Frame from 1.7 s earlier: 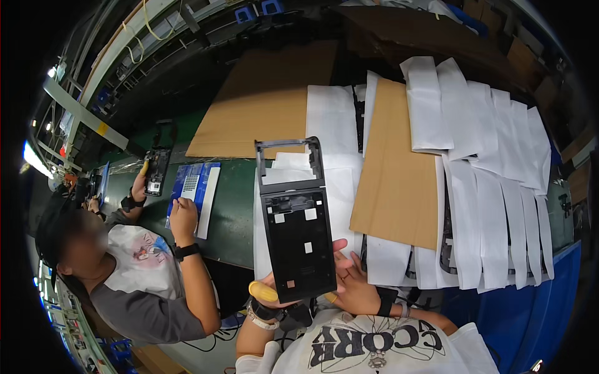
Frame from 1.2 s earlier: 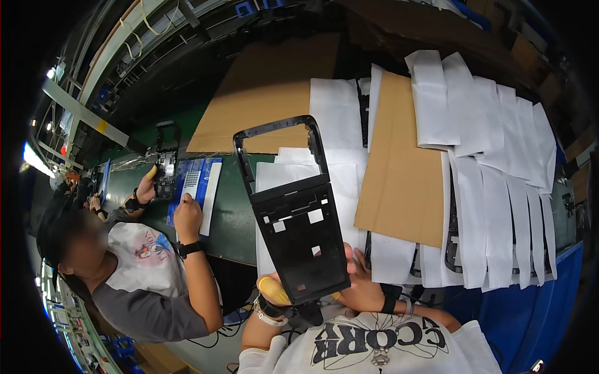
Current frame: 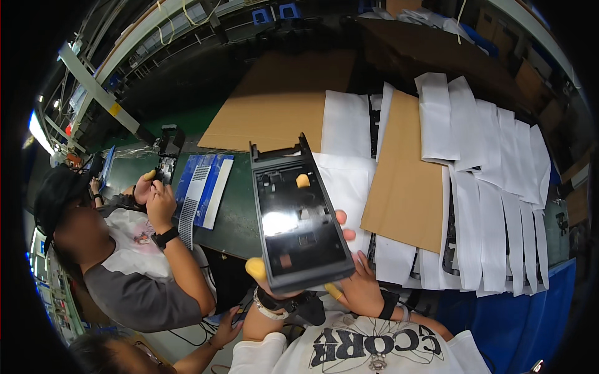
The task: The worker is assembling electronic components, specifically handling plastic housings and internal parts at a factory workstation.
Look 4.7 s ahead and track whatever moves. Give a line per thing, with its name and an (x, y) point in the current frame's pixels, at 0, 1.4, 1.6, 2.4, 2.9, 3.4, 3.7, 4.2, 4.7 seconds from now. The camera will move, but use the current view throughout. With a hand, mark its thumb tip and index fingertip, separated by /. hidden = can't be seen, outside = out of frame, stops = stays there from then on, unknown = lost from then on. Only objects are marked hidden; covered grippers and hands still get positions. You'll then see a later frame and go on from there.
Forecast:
black plastic housing: (295, 215) (309, 205) (321, 205) (335, 198) (352, 187) (379, 189) (379, 189) (385, 190) (326, 160)
left hand: (246, 255)/(314, 199) (306, 254)/(350, 210) (323, 252)/(356, 206) (344, 246)/(361, 199) (378, 232)/(382, 198) (411, 232)/(396, 200) (412, 234)/(394, 198) (409, 241)/(400, 206) (355, 209)/(321, 154)
right hand: (330, 286)/(334, 264) (349, 291)/(343, 259) (346, 288)/(347, 259) (344, 286)/(344, 262) (344, 284)/(345, 258) (346, 269)/(343, 248) (344, 268)/(340, 246) (342, 271)/(337, 250) (340, 284)/(334, 258)

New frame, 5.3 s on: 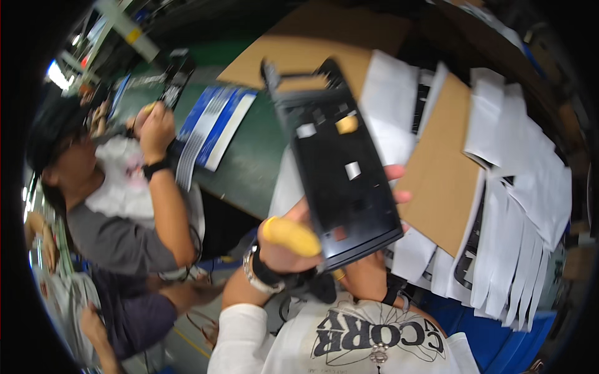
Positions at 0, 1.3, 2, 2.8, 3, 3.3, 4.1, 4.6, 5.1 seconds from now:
black plastic housing: (332, 164) (296, 101) (169, 77) stops
black plastic housing: hidden hidden hidden hidden hidden hidden (359, 177) (305, 184) (293, 180)
white foam sleeve: (485, 114) (485, 114) (485, 114) (471, 91) (470, 91) (467, 121) (344, 176) (353, 184) (353, 184)
left hand: (314, 234)/(377, 146) (324, 191)/(299, 111) (455, 102)/(443, 84) (471, 124)/(461, 112) (482, 132)/(461, 104) (489, 156)/(461, 100) (351, 239)/(325, 183) (282, 209)/(271, 171) (284, 187)/(275, 166)
right hand: (334, 265)/(338, 247) (329, 264)/(330, 246) (328, 263)/(331, 237) (333, 267)/(334, 247) (337, 262)/(340, 241) (335, 260)/(339, 237) (347, 266)/(363, 231) (344, 255)/(353, 233) (344, 257)/(342, 234)

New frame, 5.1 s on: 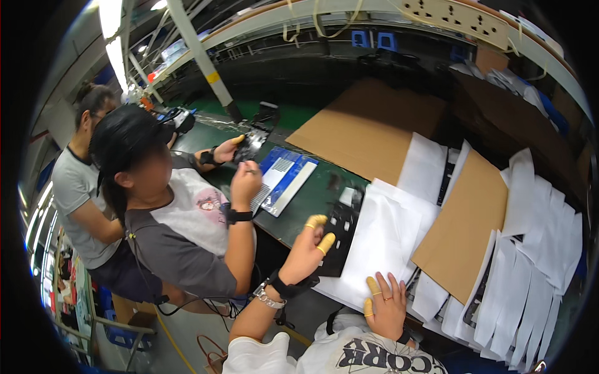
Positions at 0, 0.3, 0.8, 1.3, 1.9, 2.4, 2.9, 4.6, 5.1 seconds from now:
black plastic housing: (339, 234) (359, 229) (383, 227) (390, 197) (344, 229) (380, 152) (399, 128) (385, 139) (385, 139)
left hand: (331, 239)/(326, 221) (345, 259)/(336, 226) (358, 220)/(371, 202) (361, 203)/(382, 189) (341, 246)/(362, 256) (375, 144)/(374, 129) (417, 132)/(410, 121) (364, 238)/(366, 215) outside
right hand: (370, 302)/(371, 283) (366, 302)/(368, 285) (364, 304)/(367, 297) unknown

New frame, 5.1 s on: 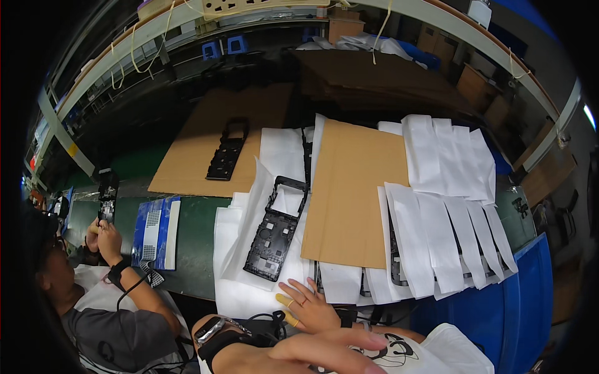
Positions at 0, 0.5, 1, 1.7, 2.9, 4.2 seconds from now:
black plastic housing: (276, 230) (276, 230) (276, 230) (274, 228) (238, 212) (246, 153)

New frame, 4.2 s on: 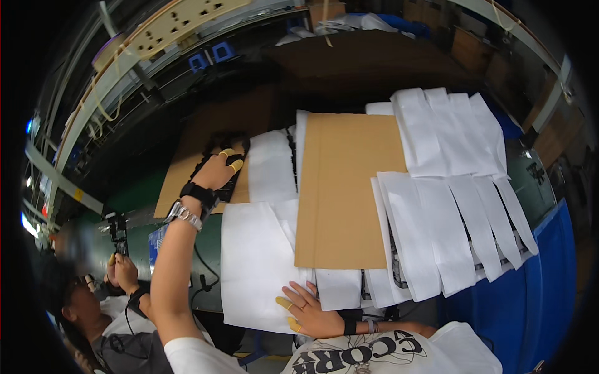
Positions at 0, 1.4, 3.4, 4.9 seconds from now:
black plastic housing: hidden (262, 276) (219, 256) (192, 230)
left hand: (242, 164)/(233, 154) (218, 272)/(206, 250) (176, 280)/(233, 225) (238, 269)/(233, 273)
right hand: (291, 321)/(285, 299) (293, 325)/(285, 307) (293, 325)/(295, 310) (298, 321)/(296, 306)

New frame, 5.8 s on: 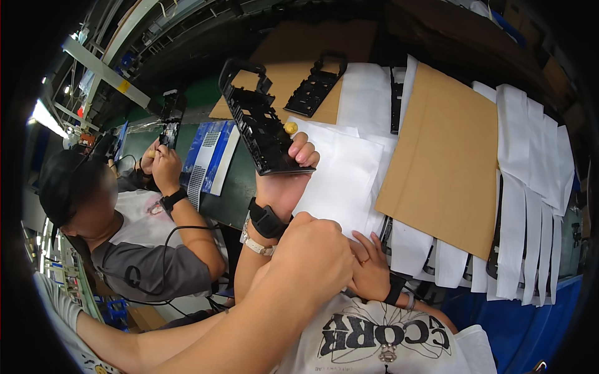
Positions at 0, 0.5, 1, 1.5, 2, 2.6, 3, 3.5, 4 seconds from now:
black plastic housing: (262, 123) (276, 129) (290, 139) (288, 150) (284, 142) (274, 158) (289, 156) (286, 150) (281, 137)
left hand: (285, 127)/(294, 136) (282, 136)/(295, 137) (284, 160)/(303, 156) (266, 224)/(294, 217) (284, 176)/(306, 170) (377, 308)/(367, 298) (382, 303)/(372, 302) (365, 296)/(369, 259) (295, 159)/(299, 161)
right hand: (339, 269)/(342, 253) (331, 264)/(338, 247) (335, 290)/(343, 287) (526, 294)/(473, 337) (490, 321)/(448, 300) (489, 297)/(466, 275) (487, 247)/(468, 230) (452, 229)/(448, 208) (351, 283)/(341, 267)

